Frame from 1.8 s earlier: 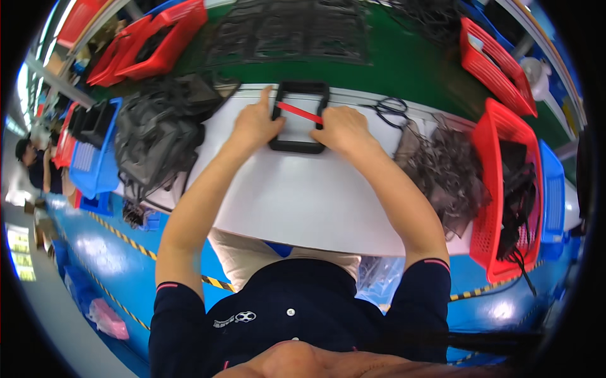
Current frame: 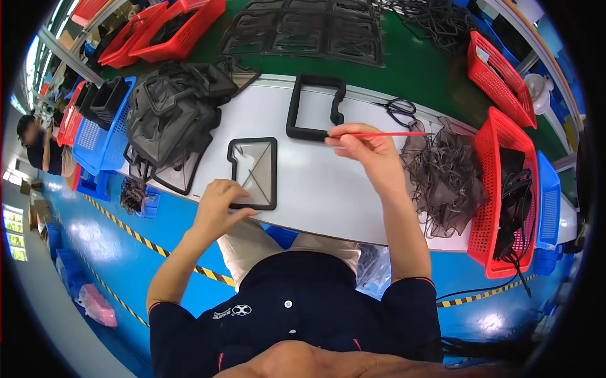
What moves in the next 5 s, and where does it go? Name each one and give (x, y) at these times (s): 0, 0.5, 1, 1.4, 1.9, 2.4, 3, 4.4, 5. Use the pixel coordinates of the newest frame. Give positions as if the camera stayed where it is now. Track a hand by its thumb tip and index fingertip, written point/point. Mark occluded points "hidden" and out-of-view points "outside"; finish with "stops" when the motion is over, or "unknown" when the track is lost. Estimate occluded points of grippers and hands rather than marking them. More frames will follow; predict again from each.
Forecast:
red flat hand tool: (381, 134) (290, 152) (352, 156) (477, 187) (458, 172) (327, 167) (477, 177) (334, 188) (326, 188)
black notched rubber gasket: (253, 174) (253, 174) (256, 174) (271, 177) (256, 166) (264, 179) (259, 179) (290, 197) (287, 192)
gray translucent membrane: (255, 174) (254, 190) (268, 181) (339, 178) (353, 160) (310, 186) (449, 163) hidden hidden
left hand: (248, 203)/(240, 191) (241, 178)/(228, 150) (229, 170)/(225, 152) (229, 179)/(224, 165) (226, 176)/(219, 177) (277, 175)/(289, 167) (246, 218)/(253, 205) (264, 172)/(269, 175) (268, 168)/(268, 164)
right hand: (345, 135)/(335, 130) (257, 157)/(247, 155) (333, 155)/(317, 155) (479, 173)/(476, 165) (435, 160)/(430, 158) (320, 189)/(321, 186) (453, 155)/(453, 146) (290, 191)/(283, 183) (301, 176)/(299, 169)

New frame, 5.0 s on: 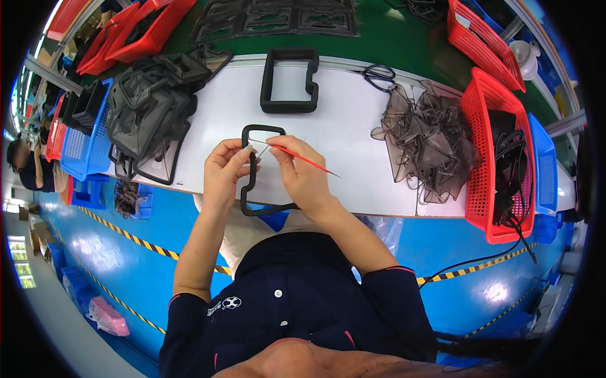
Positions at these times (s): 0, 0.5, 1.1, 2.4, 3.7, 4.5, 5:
red flat hand tool: (304, 159) (465, 139) (381, 105) (379, 112) stops
stack of black rubber gaskets: (290, 80) (290, 80) (290, 80) (287, 82) (249, 137) (255, 148) (259, 148)
black notched rubber gasket: (267, 170) (219, 167) (254, 144) (288, 77) hidden hidden hidden
left hand: (244, 148)/(245, 144) (192, 154)/(189, 148) (225, 128)/(213, 118) (283, 50)/(282, 43) (233, 118)/(250, 142) (238, 123)/(238, 96) (240, 138)/(239, 94)
right hand: (278, 151)/(274, 143) (455, 133)/(456, 132) (374, 127)/(392, 97) (308, 89)/(317, 83) (257, 118)/(254, 126) (260, 124)/(240, 133) (265, 117)/(242, 131)

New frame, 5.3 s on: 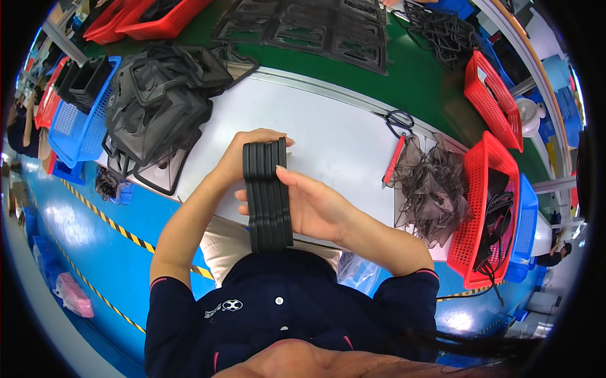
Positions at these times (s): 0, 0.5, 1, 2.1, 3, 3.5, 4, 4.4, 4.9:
stack of black rubber gaskets: (268, 194) (257, 186) (250, 134) (122, 109) (82, 56) (87, 67) stops
left hand: (277, 156)/(287, 135) (257, 157)/(266, 139) (194, 95)/(215, 40) (94, 99)/(98, 79) (79, 72)/(77, 67) (85, 76)/(79, 69) stops
right hand: (281, 168)/(250, 176) (268, 222)/(258, 213) (283, 197)/(235, 123) (148, 166)/(134, 147) (95, 66)/(86, 58) (100, 72)/(90, 75) stops

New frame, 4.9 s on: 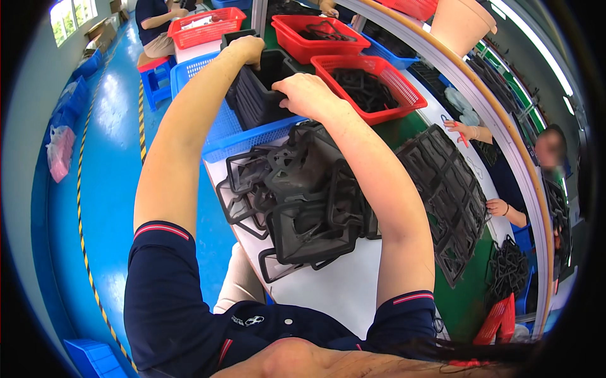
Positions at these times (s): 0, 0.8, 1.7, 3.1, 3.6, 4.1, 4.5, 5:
left hand: (256, 71)/(255, 53) (261, 61)/(257, 51) (252, 60)/(249, 51) (224, 63)/(220, 58) unknown
right hand: (286, 104)/(276, 89) (289, 99)/(283, 84) (290, 98)/(284, 86) (331, 65)/(319, 68) (313, 57)/(300, 62) (380, 70)/(362, 71) (310, 336)/(284, 321) unknown

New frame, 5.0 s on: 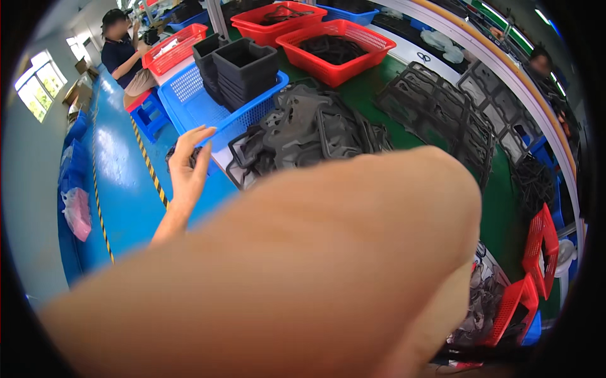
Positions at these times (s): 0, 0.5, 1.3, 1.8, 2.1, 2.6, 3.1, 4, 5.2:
red flat hand tool: (467, 269) (467, 269) (467, 269) (467, 269) (467, 269) (467, 269) (468, 271) (518, 270) (507, 280)
folded gray membrane scrap: hidden hidden hidden hidden hidden hidden hidden (472, 305) (467, 290)
left hand: (203, 143)/(205, 129) (193, 67)/(190, 54) (199, 63)/(198, 55) (195, 70)/(198, 43) (191, 61)/(193, 37) (426, 294)/(452, 288) outside (376, 146)/(378, 143) (410, 225)/(412, 201)
right hand: (328, 366)/outside (481, 293)/(480, 298) (491, 261)/(489, 273) (454, 365)/(473, 370) unknown

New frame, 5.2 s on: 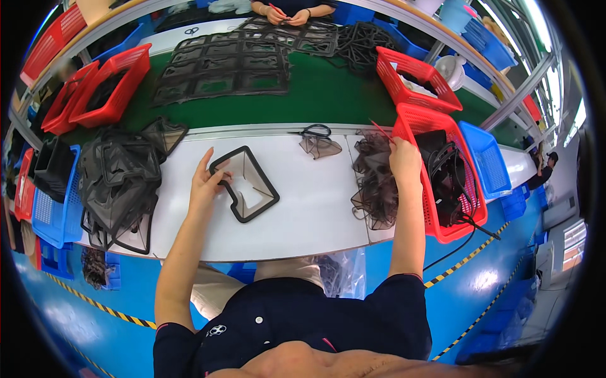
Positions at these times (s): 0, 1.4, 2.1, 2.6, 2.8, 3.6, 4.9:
red flat hand tool: (383, 131) (260, 159) (320, 133) (285, 155) (279, 159) (270, 168) (408, 165)
black notched rubber gasket: (244, 183) (252, 197) (235, 162) (253, 190) (251, 188) (249, 191) (228, 183)
gray translucent membrane: (246, 183) (255, 207) (234, 165) (256, 192) (253, 192) (252, 197) (385, 177)
left hand: (221, 170)/(214, 150) (219, 172)/(229, 175) (212, 174)/(218, 166) (229, 181)/(219, 177) (230, 173)/(225, 172) (225, 179)/(227, 177) (199, 181)/(193, 168)
right hand: (393, 143)/(394, 144) (242, 162)/(232, 168) (305, 130)/(297, 128) (260, 160)/(252, 160) (252, 165)/(246, 165) (242, 178)/(236, 178) (395, 166)/(396, 164)

